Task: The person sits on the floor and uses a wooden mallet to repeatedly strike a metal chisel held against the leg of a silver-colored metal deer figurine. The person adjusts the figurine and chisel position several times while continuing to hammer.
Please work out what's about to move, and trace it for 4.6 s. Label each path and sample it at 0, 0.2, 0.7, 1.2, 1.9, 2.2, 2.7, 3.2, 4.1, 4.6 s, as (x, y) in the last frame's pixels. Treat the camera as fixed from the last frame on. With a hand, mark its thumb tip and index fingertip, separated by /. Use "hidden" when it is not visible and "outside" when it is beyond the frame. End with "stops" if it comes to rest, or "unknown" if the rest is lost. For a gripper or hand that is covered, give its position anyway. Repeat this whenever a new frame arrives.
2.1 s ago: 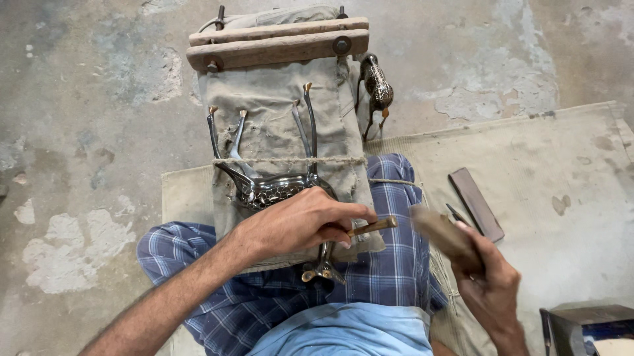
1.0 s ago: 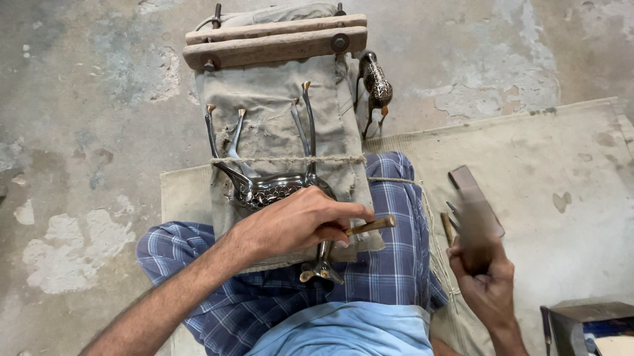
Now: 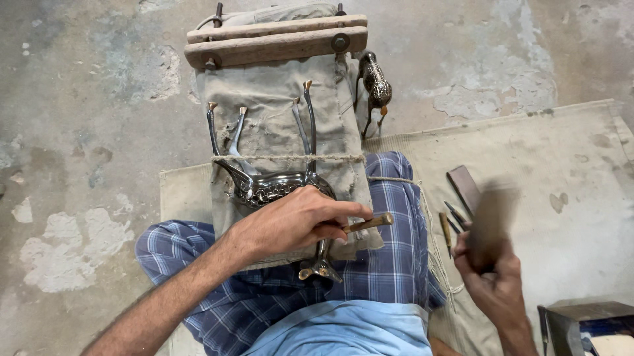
wooden mallet: (491, 226) (439, 227) (489, 224) (439, 226) (457, 204) (442, 205) (440, 221) (464, 219) (507, 217) (502, 224)
metal chisel: (367, 223) (366, 224) (364, 224) (356, 214) (367, 209) (368, 210) (367, 210) (368, 212) (372, 214) (372, 217)
left hand: (347, 239)/(370, 218) (345, 240)/(367, 218) (346, 240)/(367, 218) (345, 227)/(367, 207) (348, 226)/(372, 201) (349, 227)/(373, 202) (349, 227)/(373, 202) (351, 229)/(373, 204) (352, 229)/(375, 206) (350, 230)/(374, 210)
right hand: (452, 252)/(466, 225) (465, 254)/(468, 223) (462, 255)/(469, 220) (466, 254)/(472, 226) (441, 249)/(454, 226) (441, 250)/(462, 213) (463, 256)/(472, 213) (461, 254)/(487, 212) (463, 251)/(479, 222) (465, 253)/(480, 218)

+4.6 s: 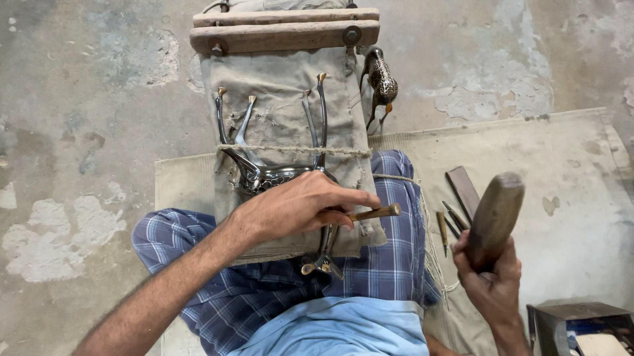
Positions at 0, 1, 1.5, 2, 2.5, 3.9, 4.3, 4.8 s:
wooden mallet: (494, 223) (445, 239) (472, 251) (450, 230) (471, 240) (464, 246) (485, 257) (512, 259)
metal chisel: (372, 214) (376, 222) (375, 226) (377, 214) (378, 216) (377, 218) (377, 223) (375, 203)
left hand: (350, 226)/(374, 207) (349, 230)/(381, 216) (351, 230)/(384, 220) (351, 226)/(382, 210) (354, 224)/(386, 206) (352, 226)/(384, 212) (350, 227)/(384, 217) (352, 214)/(385, 198)
right hand: (457, 251)/(474, 217) (455, 262)/(472, 234) (456, 265)/(480, 241) (443, 265)/(468, 231) (454, 270)/(476, 242) (455, 267)/(477, 243) (456, 268)/(478, 253) (444, 283)/(472, 261)

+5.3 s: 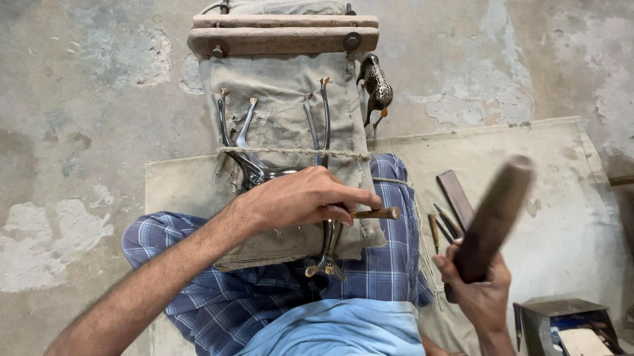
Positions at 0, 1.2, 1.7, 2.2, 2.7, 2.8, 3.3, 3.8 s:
wooden mallet: (492, 223) (476, 256) (431, 248) (448, 232) (440, 248) (473, 256) (502, 275) (491, 274)
left hand: (351, 224)/(381, 203) (351, 223)/(382, 211) (350, 226)/(383, 216) (349, 219)/(381, 203) (348, 217)/(385, 206) (347, 217)/(384, 205) (346, 221)/(382, 212) (349, 222)/(384, 213)
right hand: (440, 262)/(454, 250) (439, 270)/(463, 254) (434, 278)/(457, 260) (439, 273)/(471, 244) (448, 279)/(468, 252) (450, 276)/(469, 254) (449, 279)/(471, 260) (442, 277)/(458, 260)

